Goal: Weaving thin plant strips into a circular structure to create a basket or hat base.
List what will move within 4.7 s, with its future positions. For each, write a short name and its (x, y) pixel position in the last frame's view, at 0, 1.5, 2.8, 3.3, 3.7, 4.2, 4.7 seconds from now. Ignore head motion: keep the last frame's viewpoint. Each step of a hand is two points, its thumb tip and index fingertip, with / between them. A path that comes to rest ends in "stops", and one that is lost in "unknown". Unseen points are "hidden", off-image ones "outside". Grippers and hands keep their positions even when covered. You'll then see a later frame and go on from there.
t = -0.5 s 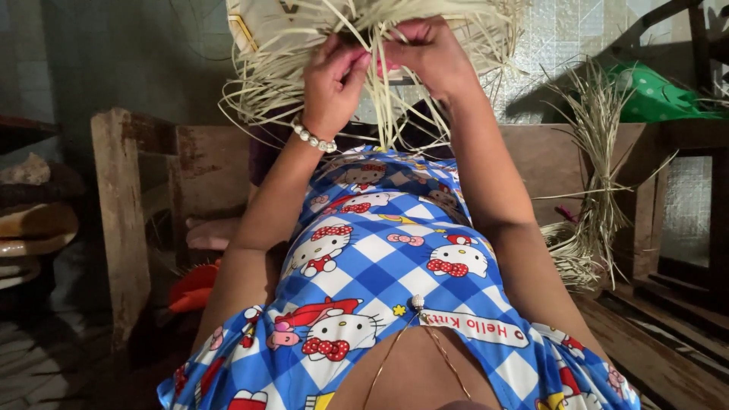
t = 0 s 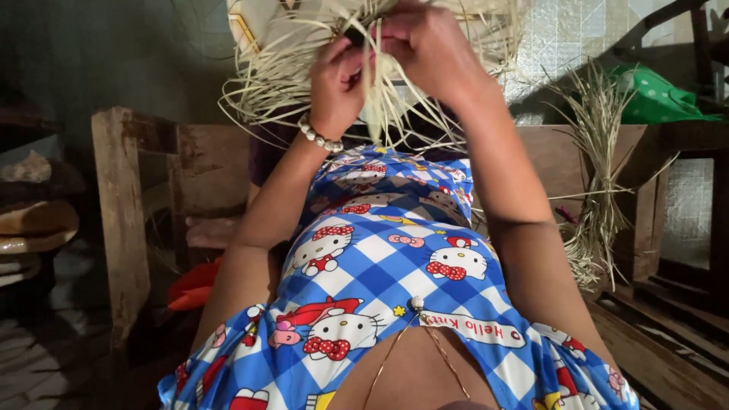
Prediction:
woven straw base with long loose strips: (378, 63) (387, 70) (381, 79) (386, 79) (387, 81) (392, 82) (394, 79)
left hand: (377, 54)/(374, 58) (384, 64)/(388, 64) (357, 63)/(371, 66) (388, 69)/(384, 70) (387, 71)/(381, 71) (393, 83)/(389, 83) (391, 77)/(387, 87)
right hand: (379, 40)/(374, 46) (402, 60)/(404, 61) (385, 82)/(391, 93) (394, 80)/(398, 93) (398, 77)/(402, 85) (401, 64)/(395, 69) (404, 65)/(399, 59)

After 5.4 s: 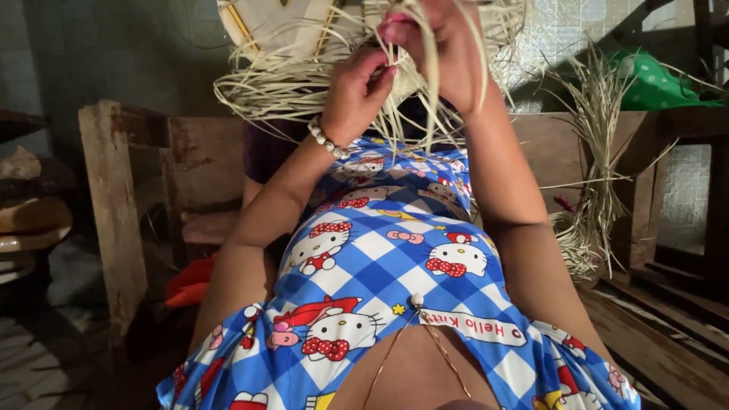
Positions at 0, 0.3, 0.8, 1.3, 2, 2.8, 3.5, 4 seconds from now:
woven straw base with long loose strips: (393, 63) (393, 68) (391, 44) (386, 51) (381, 49) (380, 44) (383, 45) (389, 49)
left hand: (392, 68)/(392, 64) (389, 63)/(382, 59) (380, 40)/(384, 44) (372, 36)/(376, 26) (388, 48)/(381, 44) (384, 41)/(380, 29) (380, 39)/(378, 44) (381, 42)/(368, 59)
right hand: (380, 24)/(383, 32) (405, 80)/(407, 88) (389, 64)/(393, 61) (441, 36)/(449, 33) (388, 26)/(384, 37) (386, 19)/(399, 18) (399, 58)/(400, 51) (396, 60)/(400, 54)

